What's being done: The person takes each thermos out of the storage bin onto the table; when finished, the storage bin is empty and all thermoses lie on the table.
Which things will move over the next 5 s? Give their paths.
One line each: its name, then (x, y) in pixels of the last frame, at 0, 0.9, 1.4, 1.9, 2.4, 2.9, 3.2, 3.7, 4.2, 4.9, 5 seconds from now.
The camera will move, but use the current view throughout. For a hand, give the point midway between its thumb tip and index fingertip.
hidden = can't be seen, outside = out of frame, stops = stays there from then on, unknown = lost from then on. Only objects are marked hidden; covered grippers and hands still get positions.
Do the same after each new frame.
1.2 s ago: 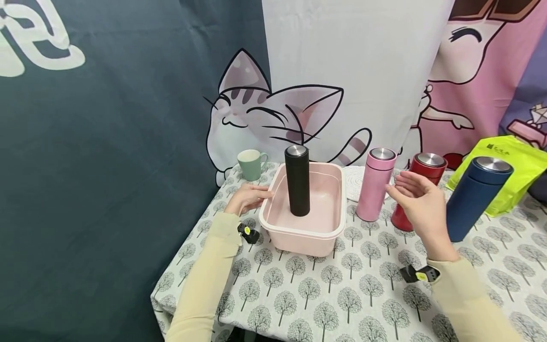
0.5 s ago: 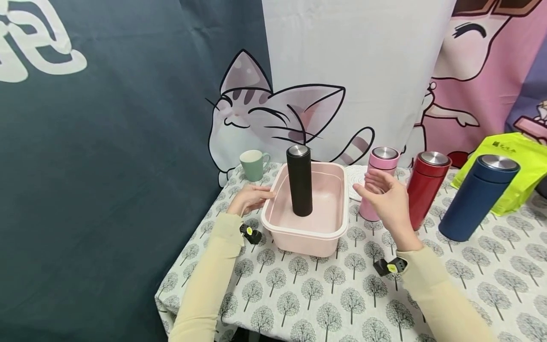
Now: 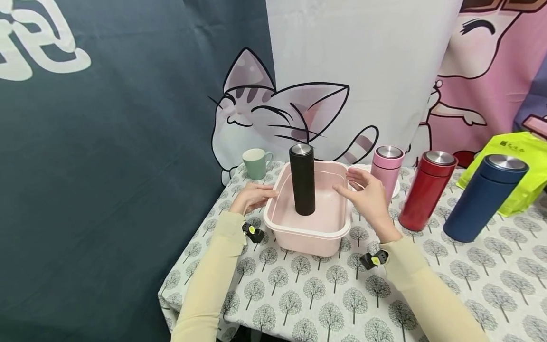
black thermos: (303, 180) (303, 180) (303, 180) (303, 180) (303, 180) (302, 181) (304, 181) (306, 180) (310, 171) (336, 153) (341, 151)
right hand: (342, 178) (320, 179) (312, 177) (305, 174) (304, 176) (305, 177) (305, 177) (305, 175) (312, 165) (338, 149) (342, 147)

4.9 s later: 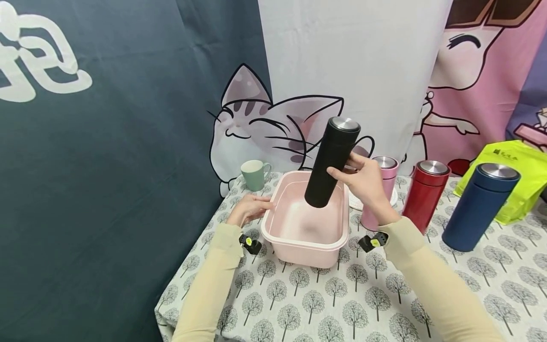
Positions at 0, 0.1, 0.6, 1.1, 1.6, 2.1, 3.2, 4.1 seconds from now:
black thermos: (331, 163) (336, 162) (357, 157) (396, 158) (420, 178) (449, 190) (509, 216) (536, 221)
right hand: (333, 159) (337, 157) (359, 156) (398, 161) (424, 179) (455, 191) (519, 214) outside

